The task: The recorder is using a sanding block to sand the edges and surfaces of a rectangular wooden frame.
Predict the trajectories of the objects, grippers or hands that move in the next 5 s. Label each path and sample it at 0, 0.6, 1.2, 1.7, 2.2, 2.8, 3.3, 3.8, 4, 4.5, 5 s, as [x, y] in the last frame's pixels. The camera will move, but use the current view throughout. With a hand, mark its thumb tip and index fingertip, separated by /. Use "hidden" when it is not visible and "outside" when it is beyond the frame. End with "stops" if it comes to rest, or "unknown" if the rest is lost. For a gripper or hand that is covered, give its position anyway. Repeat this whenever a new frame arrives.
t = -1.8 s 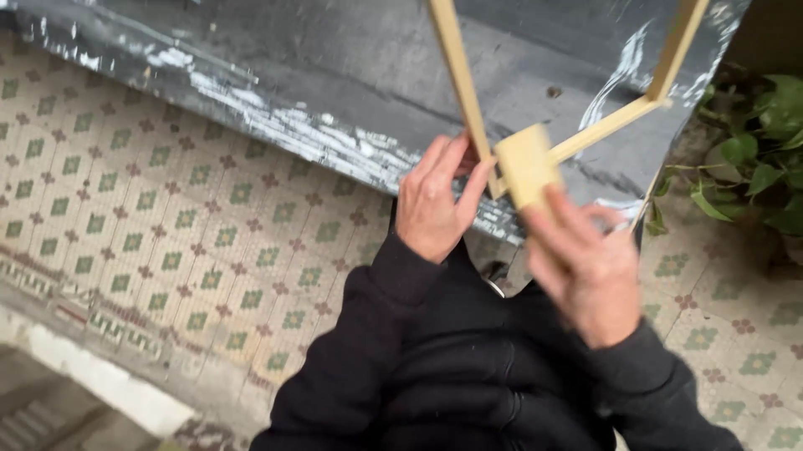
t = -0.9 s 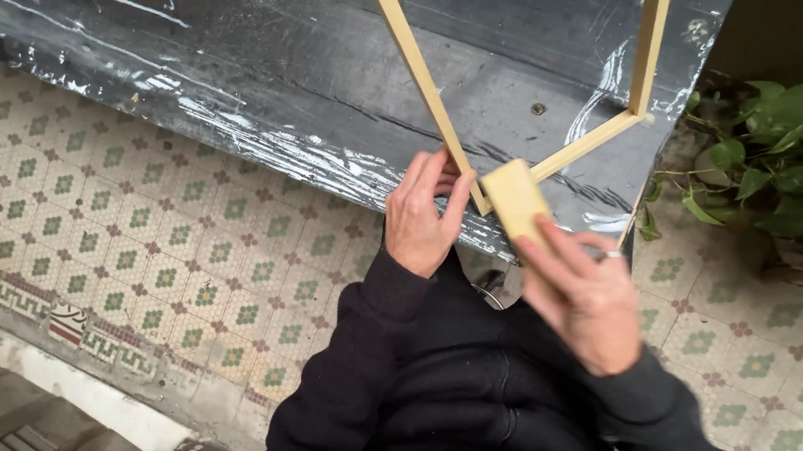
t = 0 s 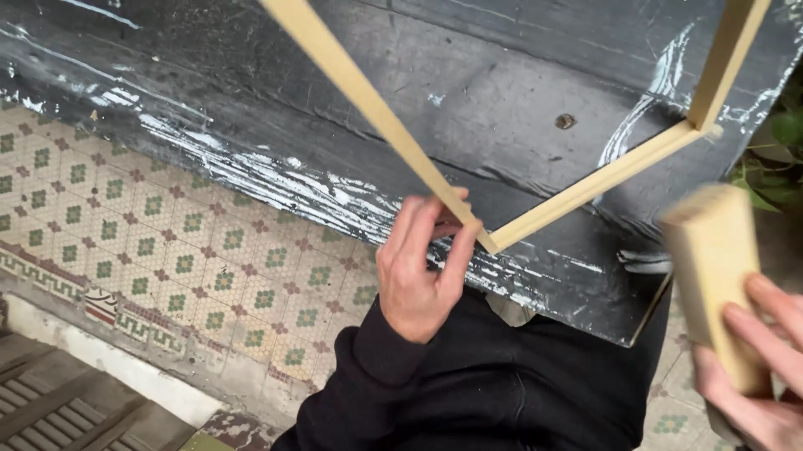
rectangular wooden frame: [540, 81] [526, 69] outside [683, 194] [675, 218] [664, 210] [664, 213] [667, 201] [678, 204] [676, 205] [691, 187]
long pale sanding block: [725, 307] [763, 335] [594, 296] [545, 250] [572, 272] [536, 279] [533, 283] [508, 259] [518, 251] [515, 269] [534, 245]
left hand: [471, 224]/[460, 190] [505, 250]/[487, 215] [596, 309]/[650, 248] [483, 292]/[478, 264] [484, 288]/[482, 264] stops
right hand: [688, 347]/[730, 310] [747, 365]/[797, 322] [571, 332]/[570, 290] [535, 307]/[522, 261] [559, 337]/[541, 286] [548, 345]/[529, 293] [540, 349]/[523, 300] [522, 321]/[507, 281] [523, 313]/[511, 273] [532, 330]/[515, 288] [541, 305]/[527, 259]

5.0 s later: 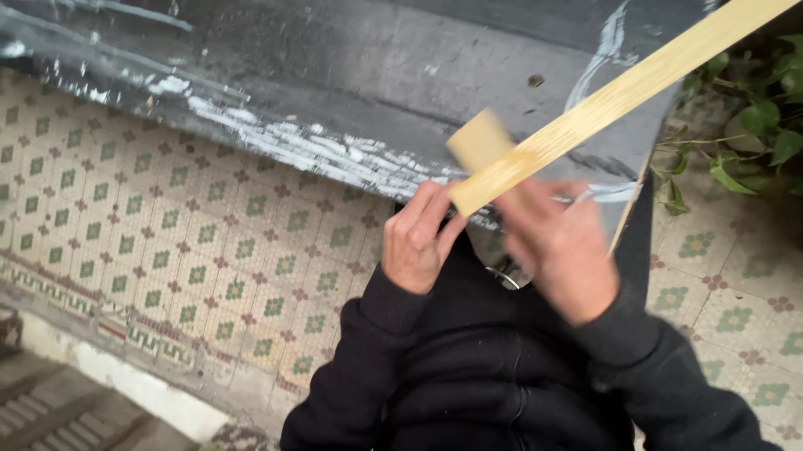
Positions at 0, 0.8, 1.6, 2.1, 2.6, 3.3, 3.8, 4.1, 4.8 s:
rectangular wooden frame: [609, 106] [617, 103] [618, 110] [624, 112] [621, 120] [618, 112] [612, 123] stops
long pale sanding block: [504, 178] [601, 126] [563, 182] [623, 110] [592, 178] [641, 119] [583, 133] [621, 121] [700, 88]
left hand: [466, 211]/[460, 184] [473, 206]/[474, 187] [473, 202]/[463, 198] [476, 213]/[463, 199] [482, 207]/[463, 199] [478, 204]/[461, 201] [480, 200]/[464, 201] [483, 200]/[469, 196] [473, 209]/[465, 207]
right hand: [515, 231]/[499, 187] [581, 200]/[564, 152] [584, 224]/[564, 175] [612, 186]/[603, 145] [609, 209]/[589, 167] [627, 180]/[611, 132] [608, 179]/[594, 137] [647, 136]/[628, 107] [677, 150]/[668, 101]

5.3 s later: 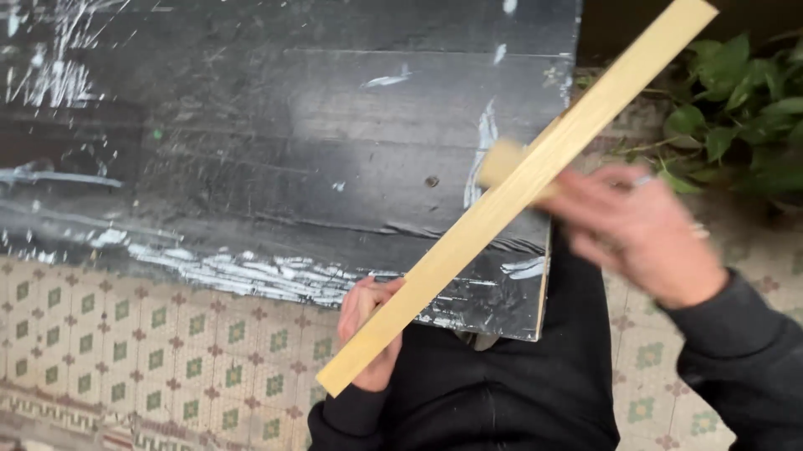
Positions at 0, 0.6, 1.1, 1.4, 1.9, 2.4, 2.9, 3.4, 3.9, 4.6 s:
rectangular wooden frame: [504, 204] [489, 188] [429, 161] [423, 159] [411, 155] [417, 153] [420, 164] [418, 165] [413, 174] [403, 184]
long pale sanding block: [552, 188] [576, 151] [570, 162] [575, 149] [548, 177] [547, 150] [510, 256] [460, 234] [457, 280] [434, 279]
left hand: [397, 293]/[389, 299] [393, 312]/[389, 303] [375, 287]/[366, 293] [375, 291]/[367, 292] [377, 285]/[368, 291] [378, 288]/[367, 290] [376, 283]/[364, 278] [385, 281]/[358, 260] [375, 283]/[355, 271] [377, 287]/[348, 257]
right hand: [567, 217]/[539, 179] [565, 208]/[542, 170] [575, 211]/[551, 174] [572, 198]/[550, 164] [561, 208]/[543, 184] [544, 208]/[522, 176] [487, 283]/[461, 252] [477, 276]/[449, 248] [475, 312]/[446, 285] [441, 322]/[419, 295]

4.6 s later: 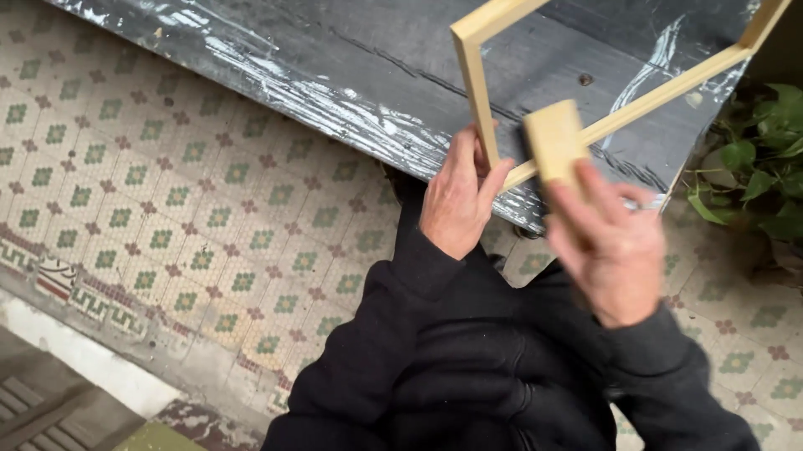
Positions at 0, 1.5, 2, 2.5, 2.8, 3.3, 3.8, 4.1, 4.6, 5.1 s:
rectangular wooden frame: [609, 56] [597, 41] [599, 39] [553, 100] [510, 145] [639, 106] [637, 105] [635, 143] [624, 131] [621, 134]
long pale sanding block: [567, 182] [538, 186] [733, 143] [751, 274] [714, 283] [699, 303] [679, 313] [669, 295] [643, 275] [649, 267]
left hand: [507, 170]/[486, 129] [508, 161]/[484, 129] [503, 158]/[480, 123] [481, 238]/[459, 212] [467, 264]/[448, 241] [578, 265]/[594, 235] [601, 264]/[618, 247] [625, 299]/[647, 285] [616, 283]/[637, 256] [619, 282]/[658, 242]
right hand: [549, 230]/[548, 192] [538, 227]/[539, 187] [709, 203]/[726, 169] [770, 299]/[746, 251] [754, 280]/[718, 246] [743, 302]/[724, 253] [719, 311]/[702, 260] [693, 294]/[701, 249] [649, 274]/[674, 238] [656, 263]/[682, 226]

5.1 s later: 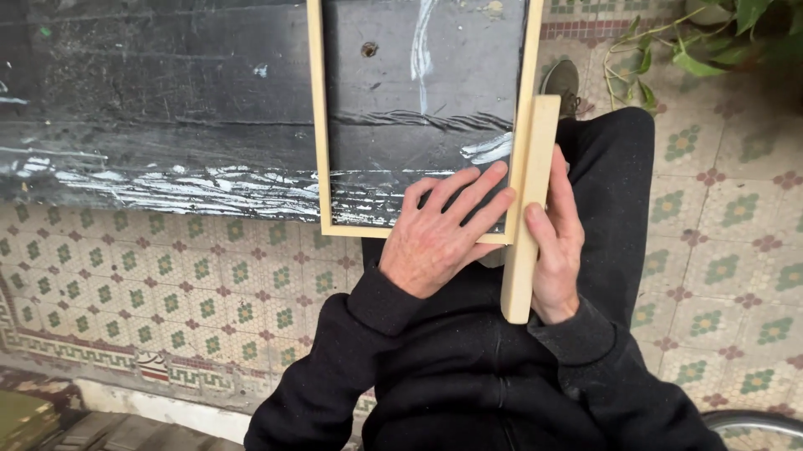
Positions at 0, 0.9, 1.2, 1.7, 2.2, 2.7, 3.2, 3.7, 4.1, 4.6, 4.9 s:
long pale sanding block: [531, 208] [526, 226] [519, 255] [539, 136] [529, 209] [528, 235] [521, 173] [520, 88] [518, 122] [524, 100] [519, 150]
left hand: [500, 239]/[510, 187] [487, 244]/[502, 181] [496, 238]/[503, 178] [496, 247]/[508, 184] [495, 246]/[507, 184] [493, 248]/[508, 187] [485, 240]/[495, 182] [476, 243]/[489, 181] [476, 240]/[489, 181] [476, 235]/[489, 177] [482, 241]/[496, 184]
right hand: [530, 204]/[554, 147] [525, 208]/[553, 147] [527, 212]/[549, 149] [533, 153]/[560, 89] [532, 189]/[554, 129] [525, 209]/[551, 152] [515, 160]/[546, 98] [511, 110]/[545, 50] [516, 123]/[548, 62] [519, 108]/[546, 49] [517, 145]/[543, 84]

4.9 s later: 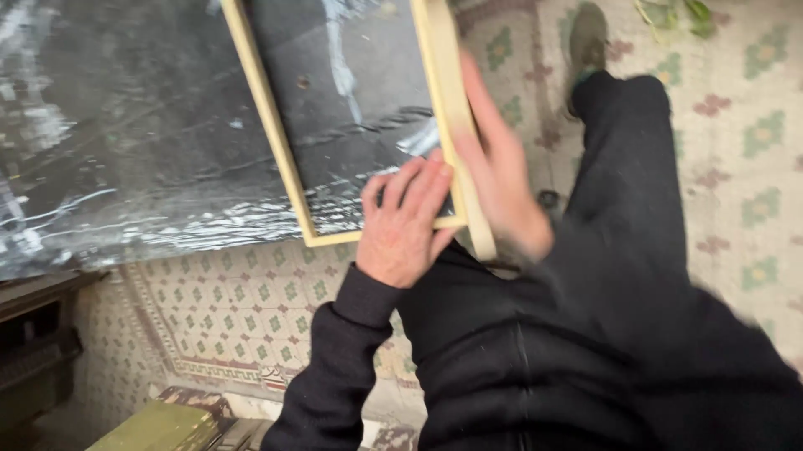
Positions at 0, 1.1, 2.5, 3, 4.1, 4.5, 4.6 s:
rectangular wooden frame: [349, 100] [367, 101] [377, 103] [369, 109] [354, 101] [364, 108] [363, 100]
long pale sanding block: [460, 132] [486, 230] [474, 30] outside outside outside outside
left hand: [460, 227]/[449, 169] [471, 229]/[446, 146] [463, 237]/[448, 144] [461, 241]/[453, 149] [460, 231]/[445, 154] [458, 236]/[449, 149] [459, 233]/[447, 145]
right hand: [456, 128]/[465, 62] [478, 218]/[507, 153] [465, 33]/outside [451, 7]/outside outside outside outside

